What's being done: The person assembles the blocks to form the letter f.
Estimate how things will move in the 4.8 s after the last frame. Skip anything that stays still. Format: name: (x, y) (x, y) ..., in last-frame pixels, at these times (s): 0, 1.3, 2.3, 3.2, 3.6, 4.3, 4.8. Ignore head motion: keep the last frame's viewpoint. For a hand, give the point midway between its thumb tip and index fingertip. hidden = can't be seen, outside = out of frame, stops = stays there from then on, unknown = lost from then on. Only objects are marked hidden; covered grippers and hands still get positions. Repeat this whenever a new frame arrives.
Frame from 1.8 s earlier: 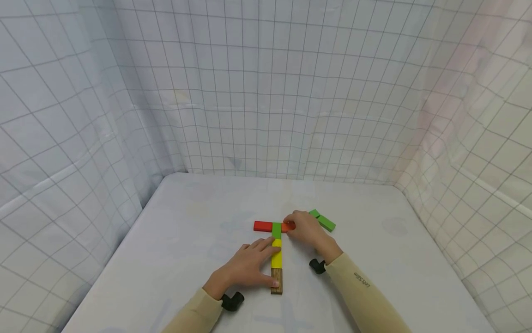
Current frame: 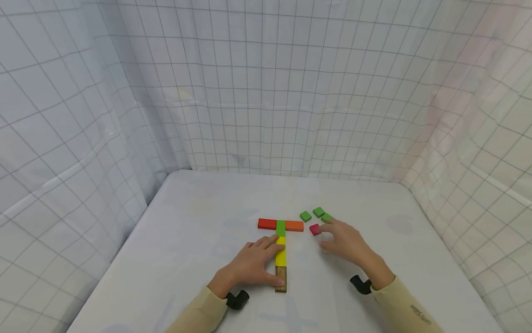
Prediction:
pale wooden rectangular block: hidden (329, 246) (330, 246) (326, 237) (319, 227) (306, 215) (296, 208)
right hand: (309, 239) (322, 248) (322, 248) (316, 234) (310, 224) (298, 211) (288, 203)

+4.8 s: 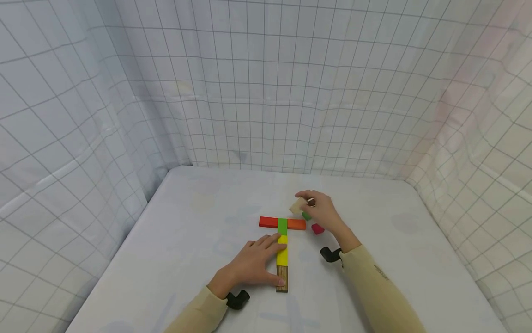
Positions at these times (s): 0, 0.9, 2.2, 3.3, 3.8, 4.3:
pale wooden rectangular block: (298, 206) (287, 208) (283, 210) stops
right hand: (290, 202) (280, 202) (273, 207) (277, 201) (292, 196) (310, 201)

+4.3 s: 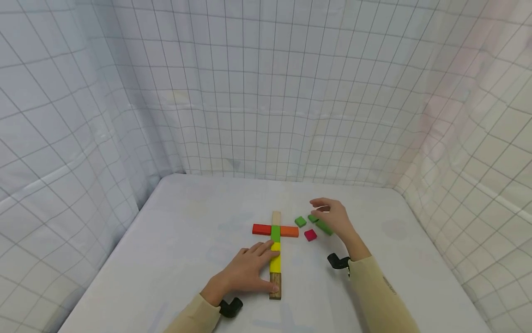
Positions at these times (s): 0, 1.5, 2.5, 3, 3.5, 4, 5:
long green block: (324, 228) (324, 224) (324, 225) (324, 220) (322, 213) (314, 207) (293, 203)
right hand: (303, 207) (313, 224) (314, 224) (313, 221) (311, 213) (302, 207) (281, 205)

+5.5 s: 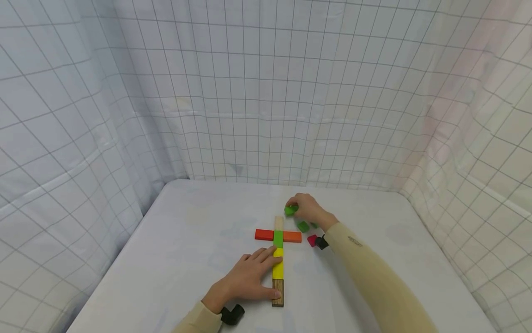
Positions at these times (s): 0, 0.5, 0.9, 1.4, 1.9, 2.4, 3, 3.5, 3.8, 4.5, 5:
right hand: (282, 210) (280, 212) (279, 211) (277, 212) (278, 212) (281, 207) (289, 211) (290, 222) (291, 225) stops

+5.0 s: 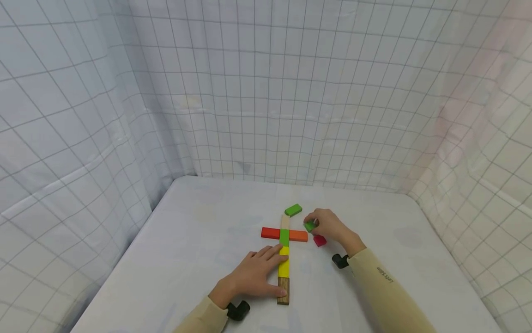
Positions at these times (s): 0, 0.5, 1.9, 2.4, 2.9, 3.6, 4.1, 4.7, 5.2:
small green square block: (310, 226) (310, 220) (306, 206) stops
right hand: (298, 228) (299, 221) (296, 207) (296, 207) (295, 206) (295, 207) (297, 205) (300, 207) (308, 211)

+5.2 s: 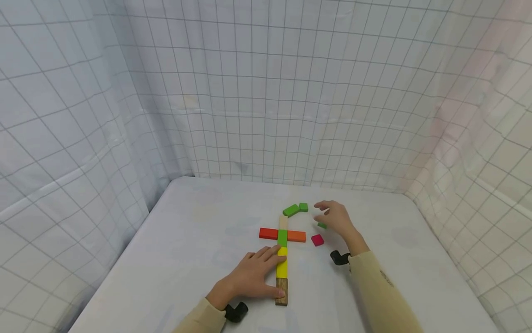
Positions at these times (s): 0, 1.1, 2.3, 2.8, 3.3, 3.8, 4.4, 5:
small green square block: (322, 225) (323, 222) (323, 222) (322, 218) (320, 216) (317, 211) (314, 209) (313, 208)
right hand: (306, 212) (314, 222) (314, 221) (312, 220) (310, 217) (307, 212) (305, 209) (304, 209)

